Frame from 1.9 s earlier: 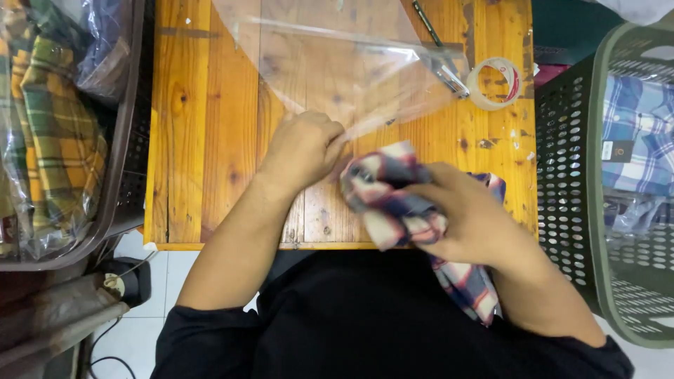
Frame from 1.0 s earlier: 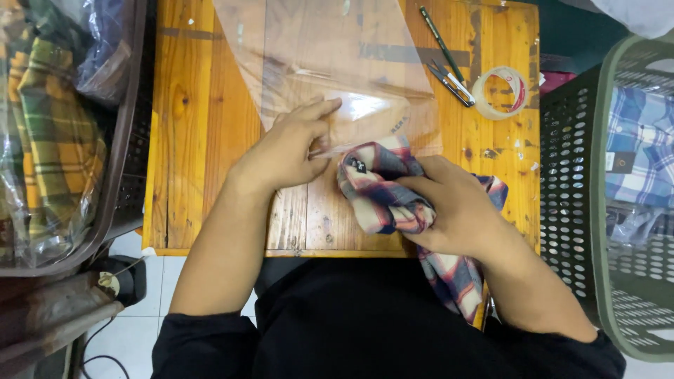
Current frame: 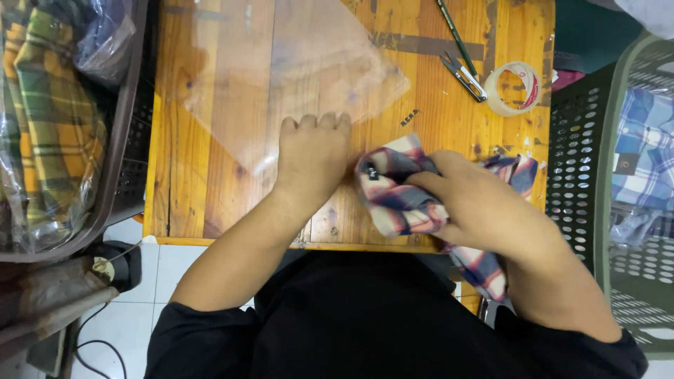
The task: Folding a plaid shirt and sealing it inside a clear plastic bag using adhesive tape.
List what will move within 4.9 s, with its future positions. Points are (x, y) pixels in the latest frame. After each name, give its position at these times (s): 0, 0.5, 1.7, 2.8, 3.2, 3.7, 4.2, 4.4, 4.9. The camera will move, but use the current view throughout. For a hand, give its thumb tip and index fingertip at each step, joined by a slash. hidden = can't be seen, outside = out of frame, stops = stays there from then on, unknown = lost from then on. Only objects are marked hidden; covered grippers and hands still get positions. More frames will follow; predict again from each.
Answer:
red, navy and cream plaid shirt: (434, 205) (445, 191) (415, 177) (391, 172) (383, 194) (376, 186) (352, 159) (361, 155) (366, 152)
clear plastic bag: (286, 74) (285, 68) (270, 76) (266, 65) (292, 57) (318, 51) (320, 49) (320, 56) (326, 51)
left hand: (339, 134)/(345, 123) (321, 136)/(329, 121) (319, 98)/(329, 91) (295, 108)/(333, 85) (335, 102)/(365, 81) (345, 120)/(373, 117) (349, 133)/(371, 122) (307, 124)/(277, 79) (284, 117)/(270, 115)
right hand: (432, 227)/(410, 179) (437, 209)/(426, 163) (384, 166)/(389, 140) (377, 152)/(370, 131) (345, 142)/(361, 115) (327, 137)/(340, 100) (370, 128)/(393, 82) (437, 130)/(427, 130) (399, 65)/(393, 64)

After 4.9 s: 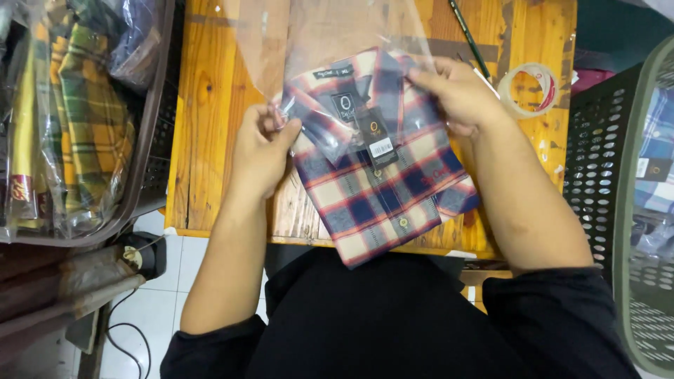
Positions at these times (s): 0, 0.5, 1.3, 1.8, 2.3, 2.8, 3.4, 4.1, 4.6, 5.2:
red, navy and cream plaid shirt: (374, 156) (380, 169) (379, 177) (381, 184) (378, 172) (377, 173) (379, 177) (369, 111) (373, 139) (375, 114)
clear plastic bag: (337, 58) (390, 70) (380, 77) (372, 80) (373, 78) (374, 85) (373, 109) (364, 82) (368, 95) (375, 81)
left hand: (295, 122)/(282, 119) (330, 119)/(313, 86) (318, 152)/(315, 134) (326, 171)/(321, 168) (310, 128)/(312, 128) (327, 122)/(315, 119) (330, 177)/(322, 161) (314, 139)/(311, 127) (314, 188)/(298, 162) (294, 198)/(290, 183)
right hand: (409, 71)/(403, 70) (433, 118)/(436, 101) (457, 134)/(435, 132) (440, 137)/(427, 124) (438, 101)/(446, 90) (437, 117)/(444, 94) (445, 168)/(453, 126) (438, 131)/(464, 87) (422, 220)/(463, 161) (402, 191)/(387, 167)

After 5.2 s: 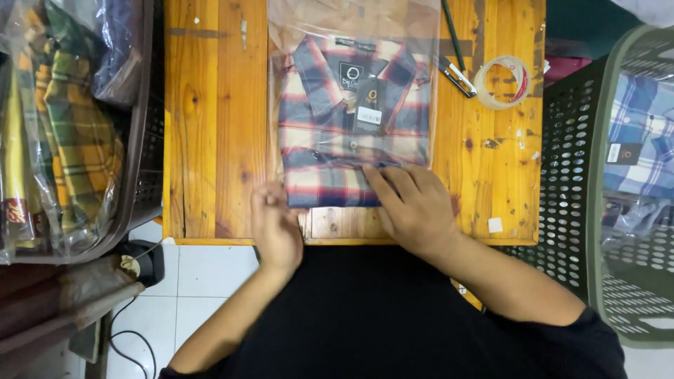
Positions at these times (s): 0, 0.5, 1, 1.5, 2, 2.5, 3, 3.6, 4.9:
red, navy and cream plaid shirt: (354, 122) (351, 119) (349, 127) (349, 110) (346, 99) (348, 90) (341, 83) (344, 78) (344, 84)
left hand: (283, 203)/(279, 189) (375, 211)/(359, 193) (376, 201)/(356, 190) (373, 211)/(349, 206) (366, 212)/(349, 187) (372, 207)/(353, 175) (372, 206)/(353, 170) (371, 208)/(353, 167) (366, 212)/(350, 169)
right hand: (383, 192)/(368, 171) (386, 183)/(370, 163) (357, 220)/(349, 198) (361, 192)/(343, 175) (347, 182)/(333, 168) (398, 173)/(390, 155) (395, 163)/(398, 142) (410, 145)/(403, 122) (349, 156)/(343, 140)

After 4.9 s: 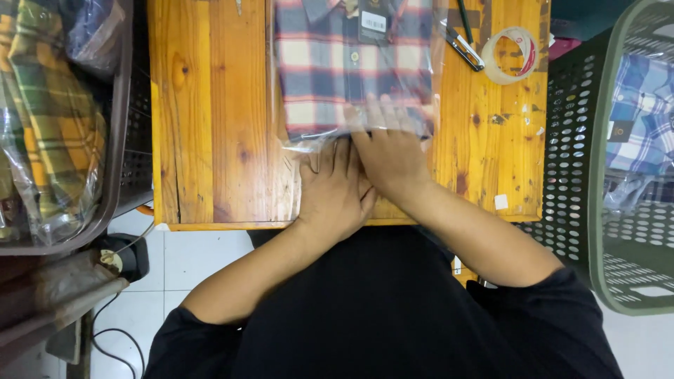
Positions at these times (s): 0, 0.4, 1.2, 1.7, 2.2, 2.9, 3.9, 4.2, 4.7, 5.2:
red, navy and cream plaid shirt: (354, 48) (363, 48) (358, 49) (362, 57) (362, 55) (363, 60) (365, 61) (359, 63) (357, 57) (349, 58)
clear plastic bag: (354, 53) (364, 50) (358, 51) (362, 58) (361, 60) (360, 63) (359, 66) (354, 68) (352, 63) (348, 64)
left hand: (375, 189)/(357, 143) (376, 191)/(357, 144) (289, 134)/(296, 142) (291, 153)/(296, 161) (281, 51)/(283, 75) (274, 69)/(279, 76) (270, 15)/(276, 27) (266, 2)/(269, 20) (265, 1)/(268, 8) (349, 200)/(354, 174)
right hand: (358, 129)/(351, 111) (359, 132)/(347, 101) (345, 148)/(328, 109) (347, 137)/(339, 103) (363, 123)/(338, 107) (357, 137)/(353, 123) (339, 149)/(337, 113) (355, 145)/(339, 120) (355, 140)/(335, 119) (348, 154)/(329, 110)

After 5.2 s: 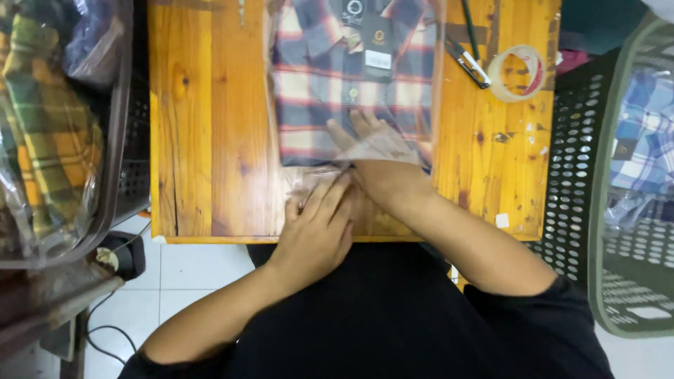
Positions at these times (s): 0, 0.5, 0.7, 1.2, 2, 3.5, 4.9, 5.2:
red, navy and cream plaid shirt: (354, 78) (352, 81) (351, 73) (357, 72) (360, 72) (366, 118) (364, 95) (365, 90)
clear plastic bag: (353, 84) (353, 89) (352, 85) (359, 85) (361, 87) (363, 121) (363, 103) (361, 104)
left hand: (349, 221)/(355, 196) (369, 227)/(351, 180) (367, 225)/(351, 177) (367, 228)/(350, 179) (362, 230)/(348, 181) (290, 181)/(287, 186) (296, 129)/(289, 138) (282, 133)/(279, 131)
right hand: (350, 170)/(332, 126) (366, 173)/(347, 138) (367, 156)/(346, 130) (362, 158)/(352, 127) (366, 150)/(353, 115) (432, 187)/(437, 194) (446, 136)/(441, 143) (441, 138)/(440, 138)

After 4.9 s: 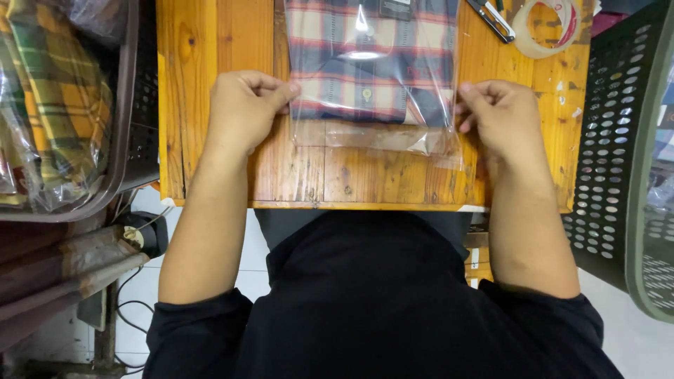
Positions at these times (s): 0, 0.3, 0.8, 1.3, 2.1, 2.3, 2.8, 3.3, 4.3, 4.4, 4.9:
red, navy and cream plaid shirt: (371, 44) (373, 43) (370, 32) (372, 25) (372, 25) (372, 25) (374, 14) (373, 50) (363, 95) (362, 96) (365, 85)
clear plastic bag: (372, 59) (370, 63) (369, 51) (372, 40) (369, 22) (373, 28) (377, 22) (377, 34) (360, 84) (358, 84) (362, 77)
left hand: (299, 84)/(292, 94) (285, 89)/(283, 89) (279, 89)/(275, 81) (281, 70)/(279, 75) (269, 78)/(271, 52) (267, 96)/(277, 51) (280, 69)/(296, 58) (235, 48)/(252, 47) (282, 14)/outside (326, 85)/(287, 19) (366, 152)/(347, 89)
right hand: (461, 90)/(455, 97) (457, 94)/(455, 95) (465, 100)/(463, 99) (590, 342)/(620, 375) (496, 94)/(497, 80) (481, 101)/(473, 73) (467, 94)/(454, 77) (505, 66)/(478, 65) (461, 39)/(458, 46) (456, 69)/(452, 73) (454, 78)/(455, 80)

